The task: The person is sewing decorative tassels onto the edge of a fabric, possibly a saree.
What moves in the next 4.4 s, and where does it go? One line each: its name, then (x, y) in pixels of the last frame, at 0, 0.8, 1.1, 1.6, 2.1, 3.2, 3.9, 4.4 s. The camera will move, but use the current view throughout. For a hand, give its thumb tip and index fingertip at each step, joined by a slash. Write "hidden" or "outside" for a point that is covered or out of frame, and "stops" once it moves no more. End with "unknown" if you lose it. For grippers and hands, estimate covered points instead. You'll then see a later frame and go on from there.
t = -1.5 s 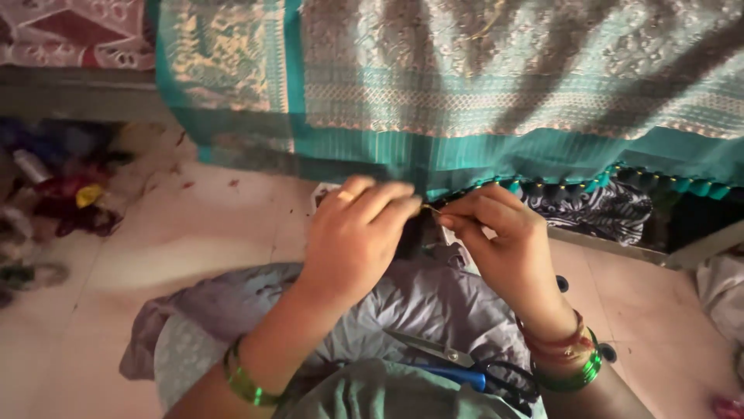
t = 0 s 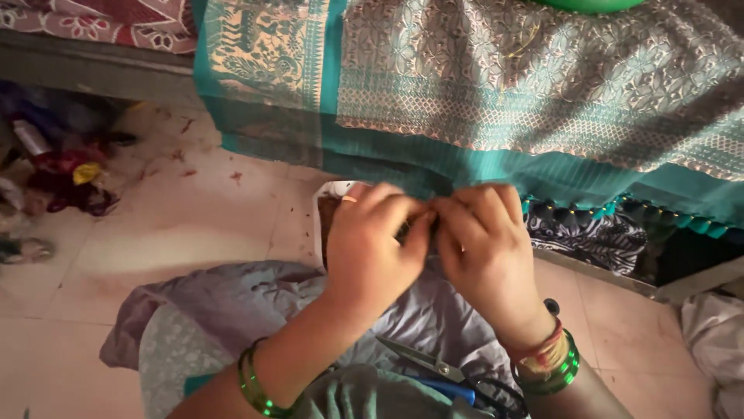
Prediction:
black-handled scissors: (463, 379) (463, 379) (463, 379) (490, 401) (520, 359) (538, 256) (512, 272) (480, 375)
black thread bundle: (409, 229) (439, 241) (424, 253) (423, 254) (416, 224) (415, 225) (398, 230) (449, 273)
left hand: (430, 215)/(417, 209) (430, 205)/(427, 208) (435, 231)/(436, 228) (432, 230)/(426, 222) (411, 203)/(401, 208) (422, 202)/(429, 205) (391, 210)/(399, 214) (448, 248)/(463, 256)
right hand: (447, 219)/(438, 199) (473, 213)/(484, 216) (449, 248)/(451, 242) outside/(510, 404) (531, 383)/(534, 345) (545, 311)/(570, 276) (530, 317)/(542, 294) (435, 335)/(439, 314)

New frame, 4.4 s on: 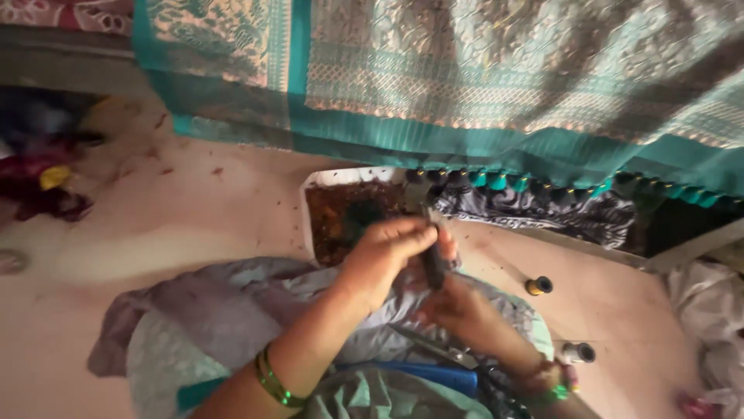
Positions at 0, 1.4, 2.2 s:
black thread bundle: (432, 258) (475, 303) (475, 303)
teal tassel: hidden outside (525, 241)
left hand: (428, 233)/(444, 241) (322, 329)/(322, 319) (385, 246)/(381, 235)
right hand: (424, 321)/(427, 300) (540, 324)/(539, 319) (558, 214)/(549, 202)

